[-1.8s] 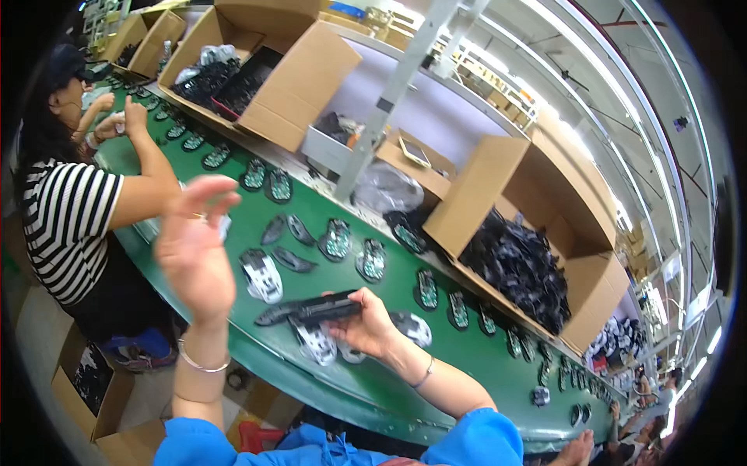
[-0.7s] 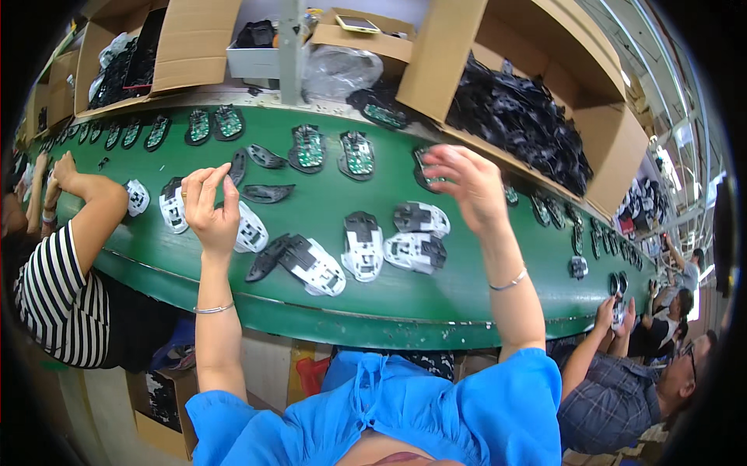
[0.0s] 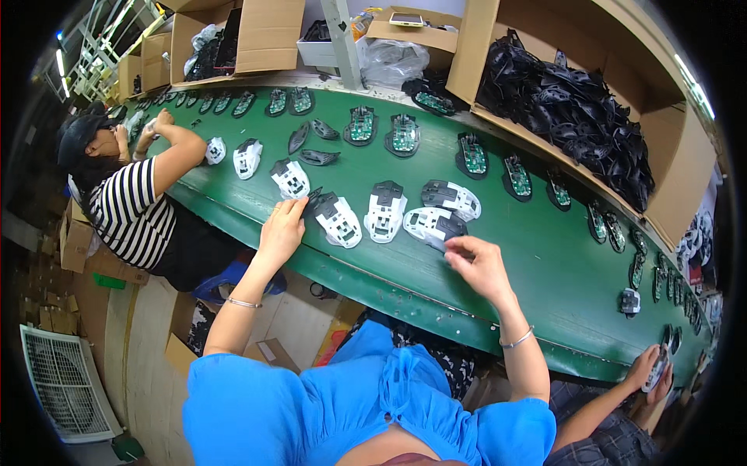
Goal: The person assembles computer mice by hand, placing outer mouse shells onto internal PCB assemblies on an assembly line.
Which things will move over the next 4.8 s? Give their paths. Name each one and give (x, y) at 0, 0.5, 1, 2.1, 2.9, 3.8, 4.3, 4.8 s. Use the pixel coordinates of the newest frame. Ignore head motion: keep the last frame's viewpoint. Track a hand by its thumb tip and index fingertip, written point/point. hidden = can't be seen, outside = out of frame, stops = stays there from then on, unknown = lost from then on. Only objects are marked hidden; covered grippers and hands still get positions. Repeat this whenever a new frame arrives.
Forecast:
black mouse side panel: (312, 202) (385, 215) (480, 264) (514, 262) (482, 243) (456, 266) (444, 249) (457, 253)
white and black mouse shell: (435, 226) (435, 226) (435, 226) (466, 247) (478, 230) (455, 252) (445, 235) (461, 245)
left hand: (302, 226)/(305, 201) (377, 225)/(391, 208) (463, 263)/(479, 232) (458, 259)/(460, 224) (467, 209)/(483, 219) (456, 276)/(460, 234) (442, 258)/(455, 222) (445, 260)/(455, 230)
right hand: (450, 257)/(449, 245) (441, 261)/(439, 243) (487, 282)/(491, 274) (524, 266)/(529, 266) (489, 246)/(489, 253) (463, 267)/(467, 258) (449, 247)/(454, 243) (462, 256)/(476, 226)

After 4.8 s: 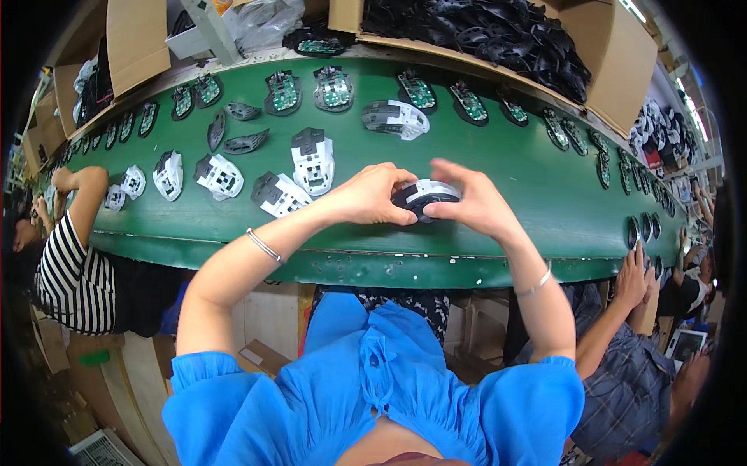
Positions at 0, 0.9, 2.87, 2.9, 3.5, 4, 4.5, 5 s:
black mouse side panel: (423, 206) (508, 198) (584, 186) (584, 186) hidden hidden hidden hidden
white and black mouse shell: (425, 196) (534, 210) (589, 184) (589, 184) (589, 184) (589, 184) hidden hidden
white and black mouse shell: (396, 119) (396, 119) (436, 172) (437, 168) (432, 177) (419, 200) (419, 205) (427, 213)
black mouse side panel: (246, 142) (246, 142) (488, 190) (481, 190) (446, 199) (437, 221) (423, 221) (427, 226)
left hand: (411, 220)/(410, 178) (371, 260)/(375, 206) (458, 157)/(450, 146) (463, 156)/(454, 149) (438, 157)/(434, 156) (431, 234)/(425, 170) (430, 226)/(429, 179) (419, 243)/(417, 206)
right hand: (430, 209)/(435, 167) (510, 220)/(538, 192) (493, 180)/(494, 191) (490, 175)/(493, 187) (466, 180)/(474, 197) (454, 209)/(457, 187) (437, 210)/(442, 206) (444, 235)/(440, 191)

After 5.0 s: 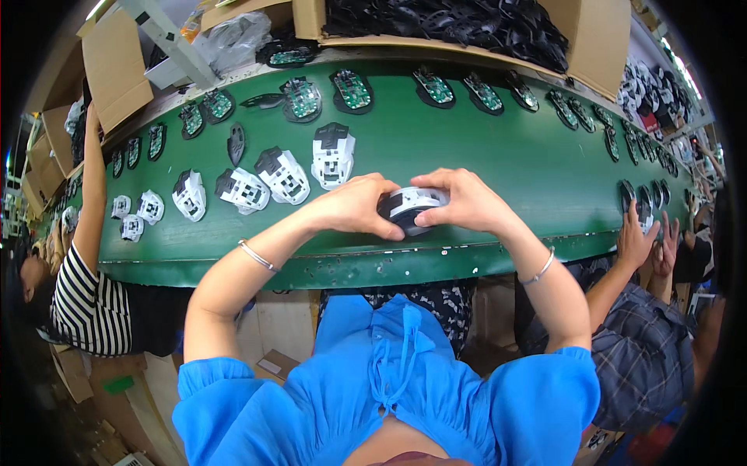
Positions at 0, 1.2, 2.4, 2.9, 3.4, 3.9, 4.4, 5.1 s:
white and black mouse shell: (413, 204) (563, 147) stops
black mouse side panel: (411, 217) (557, 156) (557, 156) (557, 156) (557, 156) (557, 156) hidden hidden
white and black mouse shell: (333, 155) (361, 146) (403, 166) (418, 159) (407, 155) (413, 164) (429, 182) (429, 191)
black mouse side panel: (236, 143) (247, 146) (453, 177) (455, 164) (419, 163) (425, 175) (440, 198) (433, 207)
left hand: (401, 234)/(398, 200) (364, 193)/(361, 156) (409, 187)/(400, 144) (428, 157)/(420, 143) (424, 146)/(411, 142) (422, 182)/(399, 138) (438, 203)/(427, 149) (428, 211)/(433, 165)
right hand: (424, 223)/(417, 183) (236, 153)/(253, 134) (463, 174)/(471, 179) (466, 160)/(467, 171) (430, 161)/(436, 170) (426, 190)/(438, 200) (445, 192)/(446, 180) (441, 199)/(444, 200)

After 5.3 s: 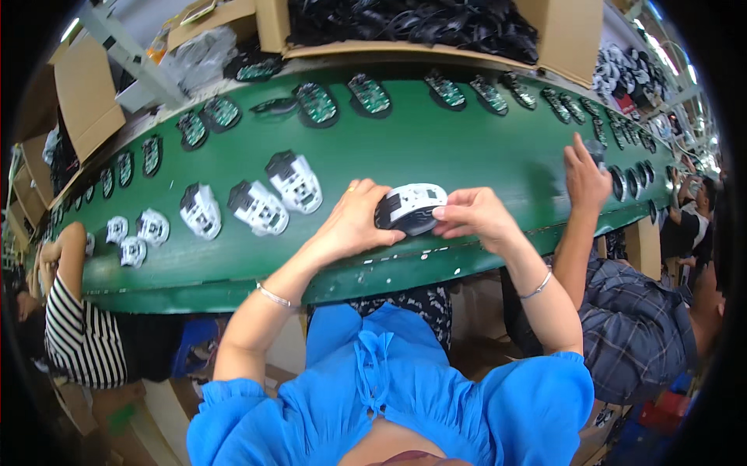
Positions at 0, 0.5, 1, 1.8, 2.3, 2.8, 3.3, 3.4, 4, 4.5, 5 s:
white and black mouse shell: (411, 205) (409, 201) (495, 157) (525, 144) stops
black mouse side panel: (416, 220) (407, 216) (490, 162) (519, 147) stops
white and black mouse shell: (294, 182) (294, 182) (294, 182) (322, 199) (318, 175) (321, 182) (327, 184) (331, 187) (348, 198) (364, 202) (364, 213)
black mouse side panel: (274, 106) (274, 106) (274, 106) (394, 161) (419, 170) (316, 194) (333, 200) (339, 202) (353, 219) (363, 215) (357, 229)
left hand: (397, 237)/(389, 193) (385, 231)/(384, 202) (357, 251)/(345, 194) (298, 196)/(328, 176) (327, 181)/(320, 158) (283, 166)/(322, 168) (315, 203)/(306, 166) (323, 214)/(304, 166) (332, 224)/(327, 173) (334, 239)/(332, 196) (317, 243)/(327, 202)
right hand: (436, 212)/(438, 211) (419, 223)/(411, 182) (492, 177)/(519, 155) (402, 148)/(392, 145) (426, 164)/(445, 176) (316, 194)/(335, 196) (324, 225)/(331, 215) (325, 204)/(331, 186) (332, 203)/(337, 197) (350, 231)/(344, 186) (350, 238)/(351, 195)

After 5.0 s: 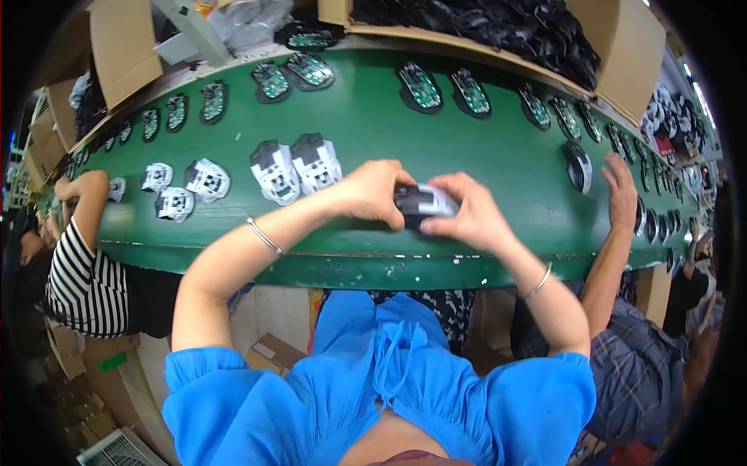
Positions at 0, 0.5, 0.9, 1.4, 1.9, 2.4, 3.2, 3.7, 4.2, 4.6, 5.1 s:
white and black mouse shell: (426, 204) (507, 174) (556, 192) stops
black mouse side panel: (418, 218) (499, 175) (551, 197) (551, 197) (551, 197) (551, 197) (551, 197) (551, 197) (551, 197) (551, 197) hidden
white and black mouse shell: (316, 162) (341, 164) (429, 172) (424, 172) (408, 174) (415, 174) (424, 175) (426, 192) (446, 194) (448, 215) (448, 203)
bunch of black side panels: hidden hidden hidden (496, 10) (508, 16) (256, 113) (268, 127) stops
black mouse side panel: hidden hidden hidden hidden hidden (467, 110) (483, 107) (483, 159) (489, 156) (509, 179) (513, 202)
black mouse side panel: hidden hidden hidden hidden hidden (454, 118) (471, 111) (494, 172) stops
left hand: (396, 225)/(408, 188) (367, 185)/(347, 141) (444, 195)/(438, 156) (437, 199)/(432, 159) (426, 208)/(417, 167) (429, 195)/(420, 173) (428, 204)/(423, 156) (415, 218)/(432, 174) (464, 218)/(447, 173) (425, 222)/(459, 195) (468, 213)/(434, 164)
right hand: (429, 227)/(434, 187) (490, 173)/(511, 141) (531, 58)/(564, 56) (484, 16)/(516, 13) outside (223, 128)/(216, 99) (472, 122)/(493, 93) (499, 180)/(499, 169) (493, 156)/(495, 166) (510, 184)/(507, 195) (515, 205)/(513, 212)

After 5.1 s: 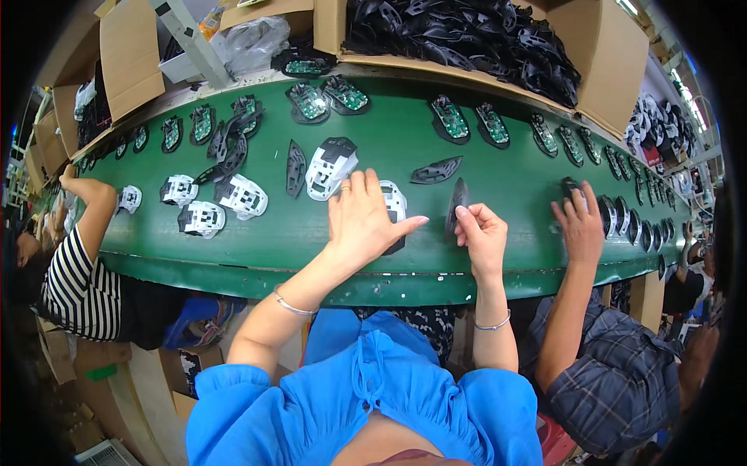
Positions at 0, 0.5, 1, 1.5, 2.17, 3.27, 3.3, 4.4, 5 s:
white and black mouse shell: (391, 213) (374, 217) (370, 216) (366, 229) (362, 232) (357, 242) (362, 249) (512, 183) hidden
white and black mouse shell: (331, 168) (331, 168) (331, 168) (331, 168) (331, 168) (331, 168) (331, 168) (376, 208) (373, 233)
black mouse side panel: (458, 206) (437, 225) (382, 228) (385, 247) (372, 251) (360, 260) (364, 267) hidden hidden
black mouse side panel: (435, 171) (435, 171) (435, 171) (435, 171) (435, 171) (435, 171) (435, 171) (430, 187) (397, 212)
left hand: (407, 221)/(368, 173) (384, 228)/(381, 190) (350, 189)/(381, 190) (388, 255)/(370, 205) (375, 259)/(369, 207) (341, 260)/(352, 213) (340, 263)/(353, 211) (356, 222)/(370, 186) (370, 238)/(387, 224)
right hand: (459, 208)/(459, 216) (436, 230)/(440, 235) (384, 234)/(398, 239) (390, 266)/(394, 247) (381, 243)/(383, 238) (372, 265)/(375, 222) (374, 273)/(376, 229) (443, 197)/(447, 172) (413, 192)/(412, 188)

